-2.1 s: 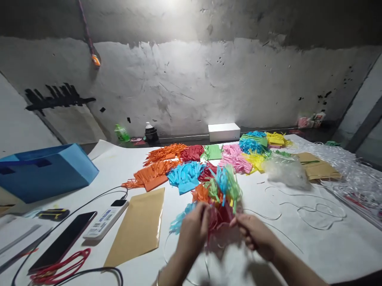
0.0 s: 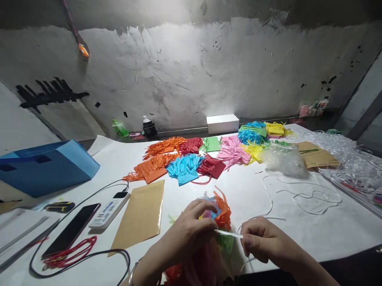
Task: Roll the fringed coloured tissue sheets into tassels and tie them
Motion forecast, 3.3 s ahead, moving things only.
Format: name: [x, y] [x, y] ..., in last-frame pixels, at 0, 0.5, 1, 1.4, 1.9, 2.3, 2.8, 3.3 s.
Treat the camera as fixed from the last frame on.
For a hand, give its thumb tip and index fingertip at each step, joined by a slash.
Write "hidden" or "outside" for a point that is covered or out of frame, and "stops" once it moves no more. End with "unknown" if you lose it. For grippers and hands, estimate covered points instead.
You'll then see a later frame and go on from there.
multicoloured tissue tassel bundle: [208, 237] [195, 230] [208, 227] [208, 237] [219, 235] [230, 249] [249, 254] [204, 212]
long white string: [275, 207] [285, 237] outside [226, 234] hidden hidden hidden [236, 212]
left hand: [215, 226]/[220, 234] [184, 198]/[189, 199] [218, 216]/[227, 221] [219, 233]/[225, 237] [233, 256]/[235, 221] [229, 260]/[228, 210] [262, 280]/[244, 220] [210, 221]/[212, 211]
right hand: [241, 237]/[246, 256] [325, 250]/[335, 270] [302, 263]/[295, 249] [232, 236]/[232, 250] unknown

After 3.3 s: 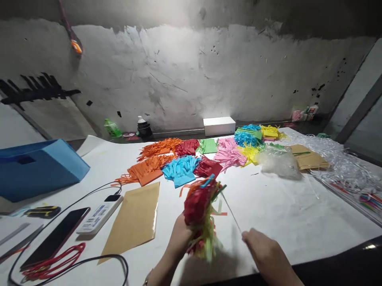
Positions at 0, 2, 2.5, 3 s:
multicoloured tissue tassel bundle: [202, 214] [214, 228] [192, 204] [219, 261]
long white string: [233, 214] [227, 254] [224, 223] [232, 234]
left hand: [207, 224]/[209, 214] [216, 253]/[216, 246] [199, 220]/[204, 215] [219, 264]/[220, 250]
right hand: [246, 241]/[240, 240] [238, 256]/[239, 261] [238, 252]/[242, 259] [245, 240]/[246, 251]

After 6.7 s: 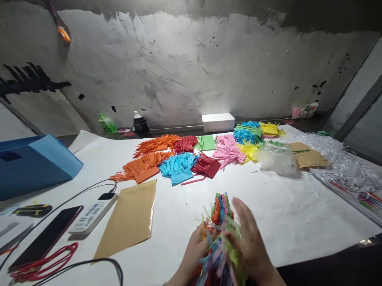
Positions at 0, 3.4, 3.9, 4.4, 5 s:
multicoloured tissue tassel bundle: [220, 242] hidden hidden [189, 229] [189, 229]
flat printed tassel bunting box: hidden hidden hidden [236, 227] [253, 248]

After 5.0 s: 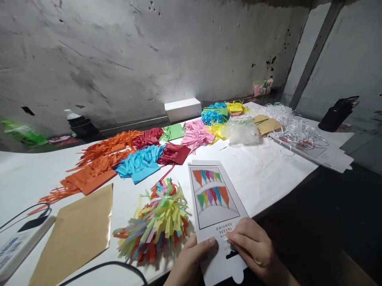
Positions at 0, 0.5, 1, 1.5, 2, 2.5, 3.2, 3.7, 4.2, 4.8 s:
flat printed tassel bunting box: [218, 216] [235, 222] [240, 247] [207, 241] [209, 228] [208, 236] [223, 237] [204, 238] [215, 228] [219, 245]
left hand: [216, 238]/[220, 224] [227, 248]/[231, 233] [196, 285]/[191, 212] [199, 237]/[209, 220] [195, 221]/[202, 210] [200, 234]/[205, 219] [202, 263]/[194, 227] [178, 244]/[183, 224] [186, 241]/[180, 225] [189, 260]/[188, 242]
right hand: [235, 239]/[226, 238] [274, 245]/[273, 227] [279, 239]/[272, 223] [223, 221]/[215, 214] [271, 216]/[272, 216] [216, 231]/[209, 215] [208, 259]/[201, 263] [232, 244]/[237, 208] [228, 234]/[225, 236] [230, 256]/[228, 251]

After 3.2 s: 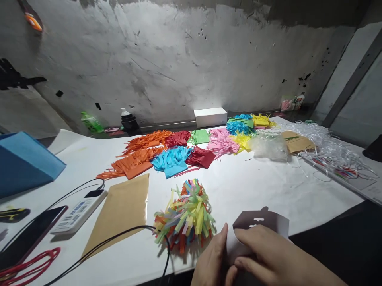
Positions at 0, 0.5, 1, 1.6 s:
flat printed tassel bunting box: [257, 246] [235, 243] [242, 237] [249, 254]
left hand: [232, 267]/[226, 228] [210, 240]/[213, 224] [213, 241]/[206, 224] [215, 260]/[215, 243]
right hand: [244, 263]/[237, 264] [270, 255]/[275, 220] [259, 245]/[252, 248] [264, 268]/[263, 261]

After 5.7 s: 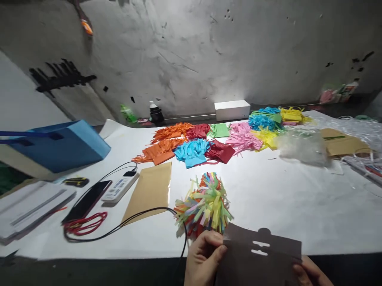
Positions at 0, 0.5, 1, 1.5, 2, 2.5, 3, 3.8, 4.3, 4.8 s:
flat printed tassel bunting box: [260, 261] [259, 258] [255, 266] [254, 264] [255, 273] [255, 284] outside outside [252, 283] [252, 283]
left hand: [225, 245]/[220, 249] [220, 241]/[224, 253] [220, 237]/[222, 252] [224, 236]/[228, 229] [234, 257]/[244, 257] [235, 246]/[242, 226] [240, 233]/[241, 228] [240, 230]/[243, 231] [241, 228]/[243, 231] [243, 229]/[245, 233]

